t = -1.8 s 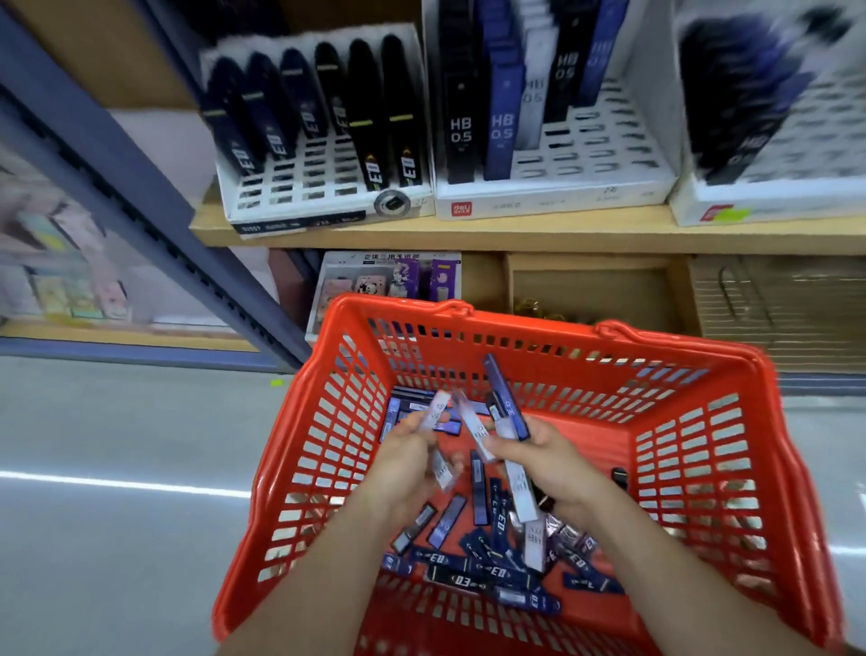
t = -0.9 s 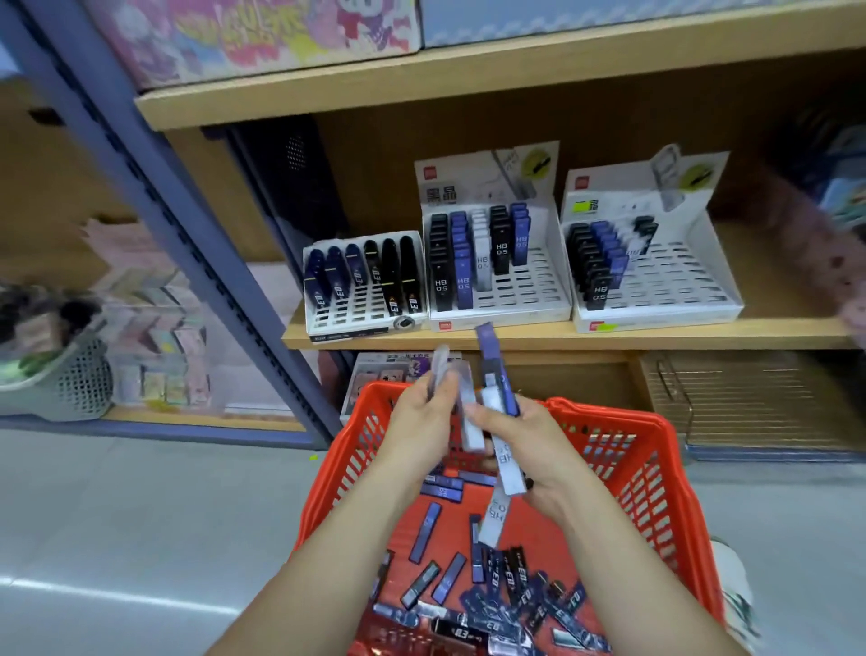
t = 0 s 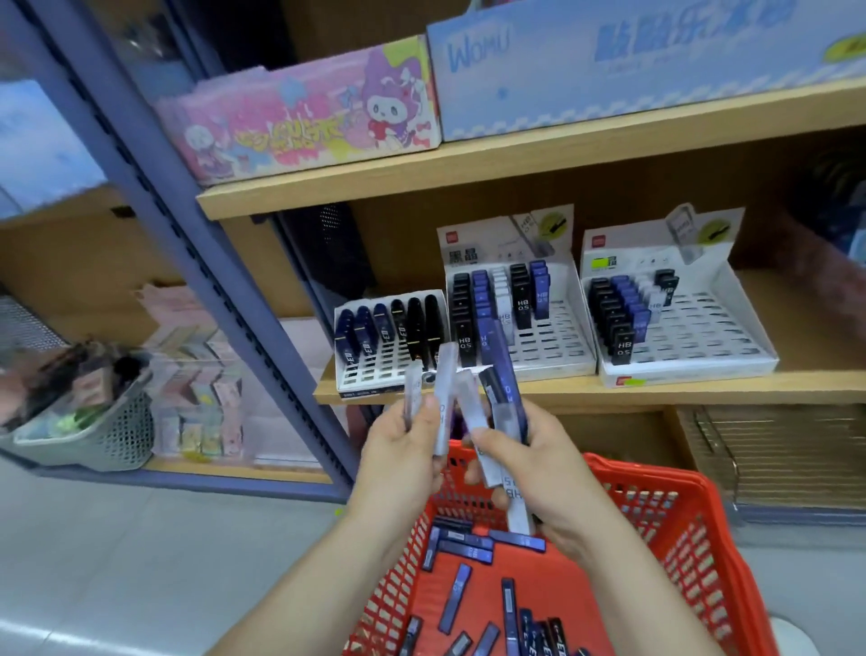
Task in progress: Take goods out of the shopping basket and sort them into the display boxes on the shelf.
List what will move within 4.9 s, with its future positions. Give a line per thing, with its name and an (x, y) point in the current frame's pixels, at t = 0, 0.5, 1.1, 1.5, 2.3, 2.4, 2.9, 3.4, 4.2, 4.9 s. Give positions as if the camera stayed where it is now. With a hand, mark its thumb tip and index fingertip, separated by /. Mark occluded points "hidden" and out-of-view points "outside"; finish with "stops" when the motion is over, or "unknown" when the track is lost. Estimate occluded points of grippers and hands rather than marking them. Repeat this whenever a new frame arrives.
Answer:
bunch of pencil lead cases: (498, 419) (506, 419) (487, 409) (473, 397) (474, 382) (468, 368) (492, 335) (581, 335) (746, 358) (732, 360)
clear pencil lead case: hidden hidden hidden (410, 389) (412, 402) (417, 393) (434, 346) (543, 329) (661, 295) (660, 311)
left hand: (434, 390)/(453, 419) (490, 415)/(508, 417) (445, 388)/(459, 359) (429, 392)/(434, 319) (419, 394)/(447, 379) (409, 387)/(425, 372) (422, 337)/(424, 319) (544, 298)/(530, 303) (658, 276)/(663, 266) (665, 285)/(671, 278)
right hand: (470, 424)/(468, 418) (479, 407)/(465, 417) (454, 418)/(447, 414) (427, 408)/(427, 404) (443, 394)/(440, 386) (436, 386)/(439, 382) (456, 353)/(465, 353) (547, 337)/(548, 337) (711, 340)/(707, 346) (697, 343)/(691, 352)

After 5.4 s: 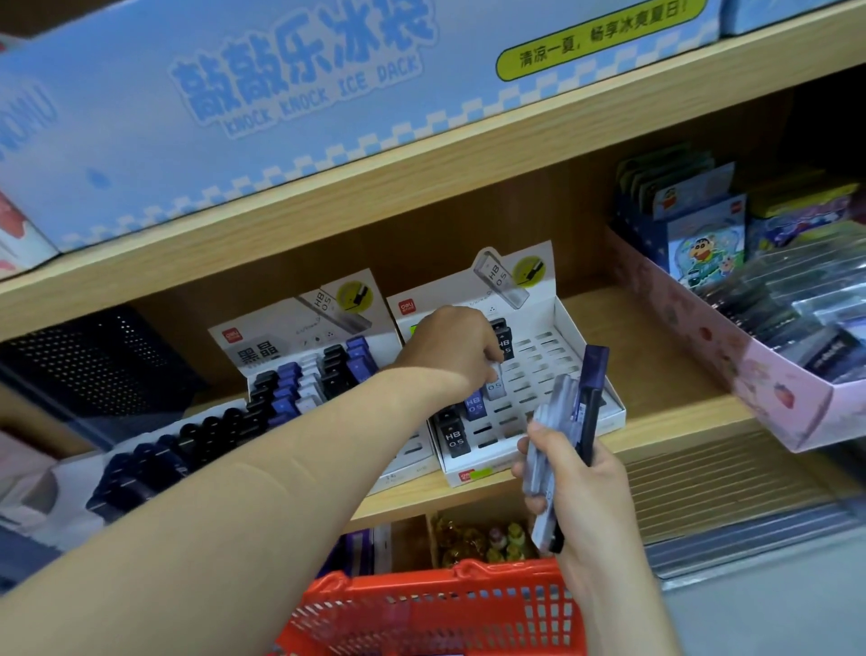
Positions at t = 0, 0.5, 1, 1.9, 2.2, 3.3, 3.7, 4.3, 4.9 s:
bunch of pencil lead cases: (566, 440) (518, 419) (425, 443) (455, 432) (594, 428) (563, 426) (526, 426) (456, 423) (442, 440)
clear pencil lead case: hidden (486, 447) (335, 473) (358, 413) (465, 384) (498, 396) hidden hidden hidden
clear pencil lead case: hidden hidden hidden (421, 445) (557, 423) (529, 432) (477, 442) (389, 477) (277, 417)
blue HB pencil lead case: hidden (525, 357) (418, 380) (462, 381) (618, 385) (578, 385) (525, 380) (460, 385) (448, 394)
left hand: (494, 369)/(501, 349) (478, 393)/(487, 392) (303, 451)/(307, 447) (337, 378)/(341, 370) (459, 357)/(457, 340) (496, 361)/(496, 365) (469, 388)/(465, 367) (389, 493)/(369, 452) (248, 394)/(247, 386)
right hand: (521, 422)/(522, 431) (474, 413)/(451, 400) (372, 449)/(372, 449) (412, 425)/(409, 426) (552, 406)/(556, 409) (523, 414)/(519, 433) (474, 419)/(464, 430) (397, 431)/(404, 441) (397, 435)/(382, 447)

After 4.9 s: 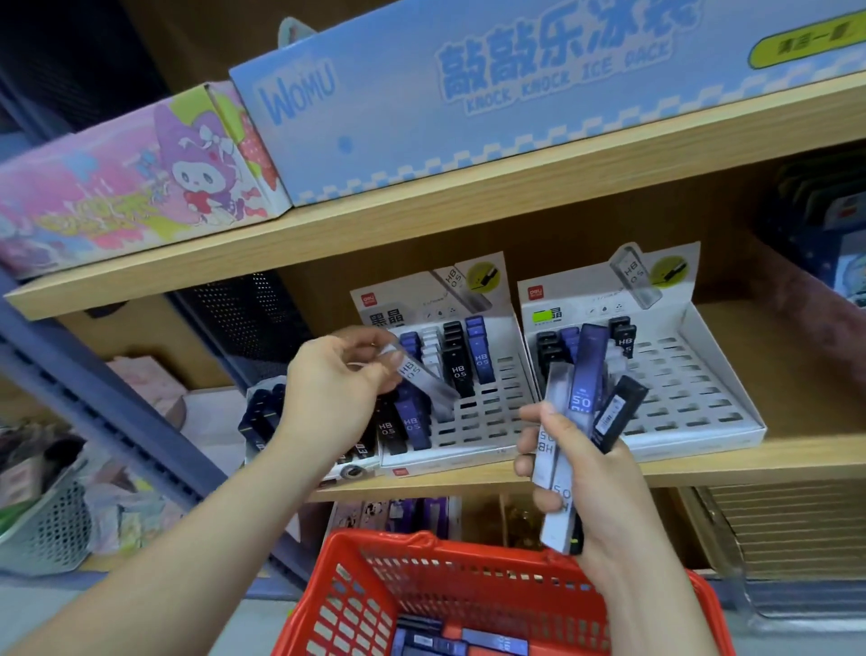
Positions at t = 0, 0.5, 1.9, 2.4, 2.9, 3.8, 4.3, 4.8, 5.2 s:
bunch of pencil lead cases: (576, 422) (566, 428) (523, 483) (519, 435) (565, 423) (617, 433) (612, 435) (572, 414) (575, 413)
clear pencil lead case: (421, 376) (437, 396) stops
blue HB pencil lead case: (587, 379) (569, 382) (394, 404) (428, 409) (427, 390) (481, 366) (480, 363) (517, 367) (500, 398)
left hand: (397, 352)/(399, 344) (431, 379)/(431, 361) (368, 363)/(373, 357) (377, 409)/(391, 396) (391, 394)/(388, 381) (467, 337)/(481, 324) (466, 333)/(485, 318) (506, 424)/(490, 417) (485, 339)/(490, 332)
right hand: (532, 410)/(513, 419) (516, 417)/(501, 425) (464, 456)/(447, 465) (473, 397)/(476, 410) (526, 390)/(514, 387) (584, 403)/(571, 371) (577, 411)/(558, 377) (518, 379)/(518, 382) (518, 392)/(517, 401)

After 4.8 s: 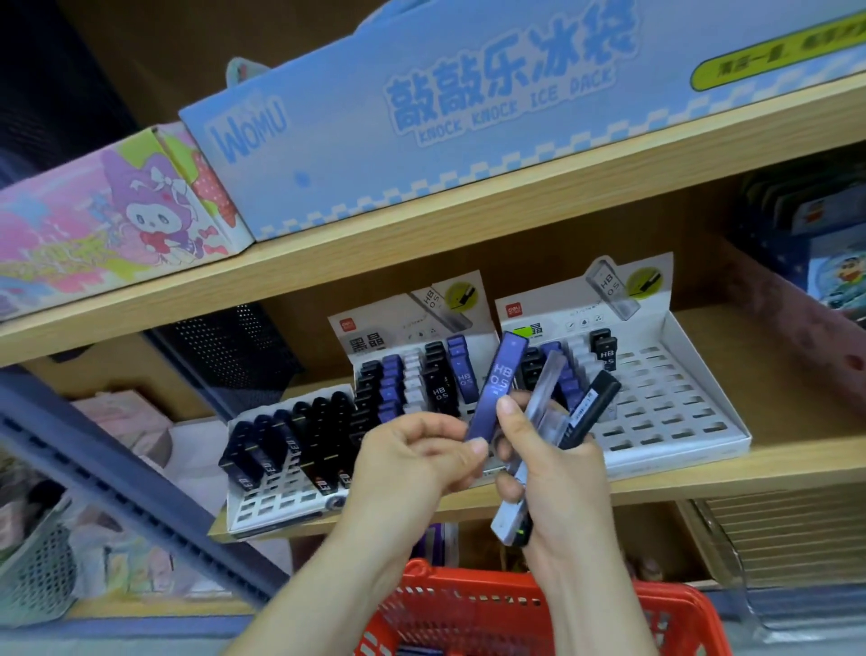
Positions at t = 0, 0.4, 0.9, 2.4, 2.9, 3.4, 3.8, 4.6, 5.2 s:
bunch of pencil lead cases: (552, 436) (554, 435) (623, 455) (579, 449) (570, 437) (489, 446) (432, 505) (516, 477) (501, 458)
blue HB pencil lead case: (495, 390) (478, 422) (459, 387) (468, 388) stops
clear pencil lead case: hidden hidden (583, 500) (546, 477) (495, 478) (409, 455) (349, 444) (417, 438) (422, 444)
black rounded 2B lead case: hidden hidden hidden hidden hidden hidden (450, 585) (513, 551) (472, 526)
clear pencil lead case: hidden hidden hidden hidden hidden (470, 427) (419, 492) (499, 465) (485, 453)
black HB pencil lead case: hidden hidden hidden hidden hidden (502, 427) (440, 466) (541, 450) (536, 444)
left hand: (486, 449)/(470, 442) (461, 363)/(466, 354) (456, 357)/(461, 346) (469, 356)/(472, 348) (457, 513)/(448, 491) (357, 424)/(370, 409) (285, 408)/(298, 413) (399, 412)/(411, 393) (419, 426)/(422, 414)
right hand: (495, 402)/(496, 405) (496, 415)/(495, 426) (576, 418)/(571, 404) (555, 397)/(547, 380) (592, 381)/(541, 413) (422, 454)/(422, 466) (385, 471)/(371, 492) (486, 436)/(463, 428) (484, 415)/(451, 413)

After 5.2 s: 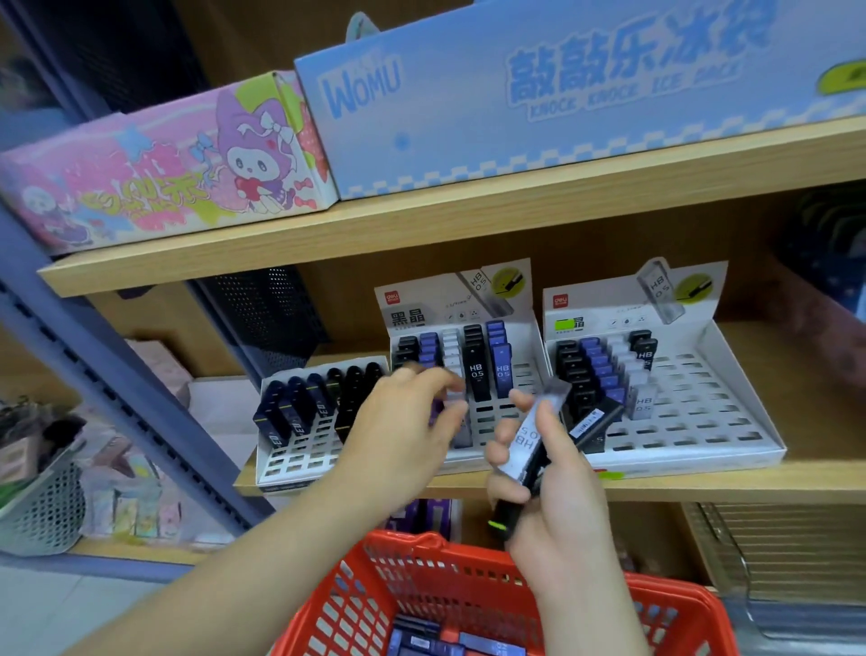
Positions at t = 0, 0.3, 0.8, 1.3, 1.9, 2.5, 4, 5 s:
bunch of pencil lead cases: (548, 440) (543, 419) (493, 419) (431, 453) (438, 481) (408, 493) hidden hidden
black rounded 2B lead case: (514, 500) (483, 459) (429, 449) (367, 470) (311, 394) (334, 400) hidden hidden
clear pencil lead case: (532, 433) (530, 408) (481, 420) (423, 454) (428, 493) (403, 501) (409, 471) (518, 342)
black HB pencil lead case: (585, 429) (581, 424) (505, 416) (444, 449) (455, 466) (422, 478) (474, 386) (644, 415)
left hand: (465, 401)/(467, 390) (478, 482)/(455, 461) (391, 419)/(412, 397) (345, 455)/(355, 420) (304, 380)/(306, 367) (324, 380)/(331, 371) (394, 385)/(414, 388) (522, 314)/(520, 308)
right hand: (535, 397)/(501, 391) (539, 382)/(510, 371) (456, 427)/(452, 440) (380, 478)/(386, 480) (412, 468)/(388, 468) (385, 471)/(366, 473) (393, 421)/(391, 442) (656, 377)/(607, 372)

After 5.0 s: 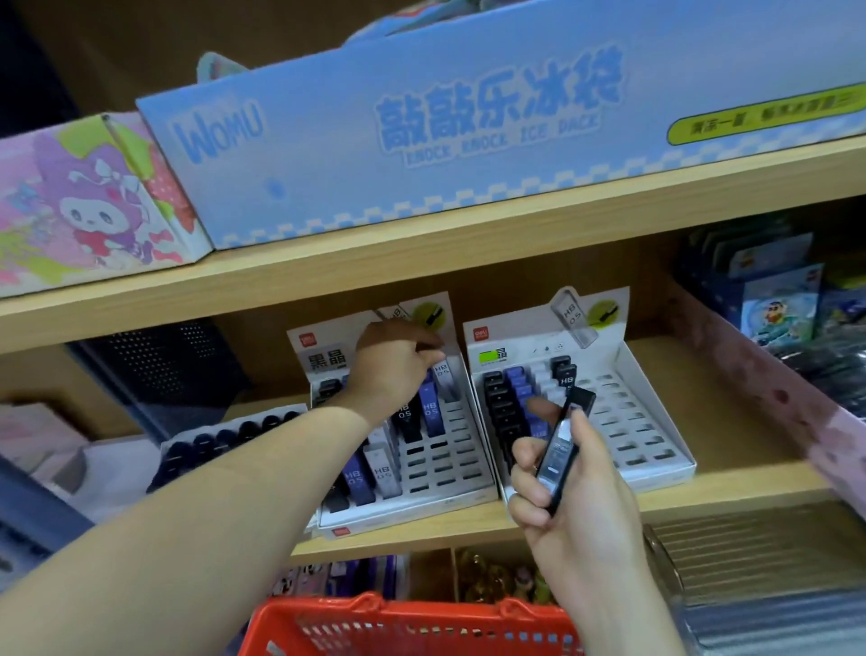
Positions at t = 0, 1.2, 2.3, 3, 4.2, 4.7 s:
black HB pencil lead case: (563, 449) (514, 429) (404, 433) (411, 422) (430, 395) hidden
left hand: (445, 349)/(444, 342) (464, 441)/(471, 448) (345, 403)/(351, 384) (401, 397)/(409, 381) outside outside
right hand: (570, 410)/(526, 407) (507, 421)/(497, 392) (440, 478)/(442, 457) (439, 496)/(431, 449) outside outside

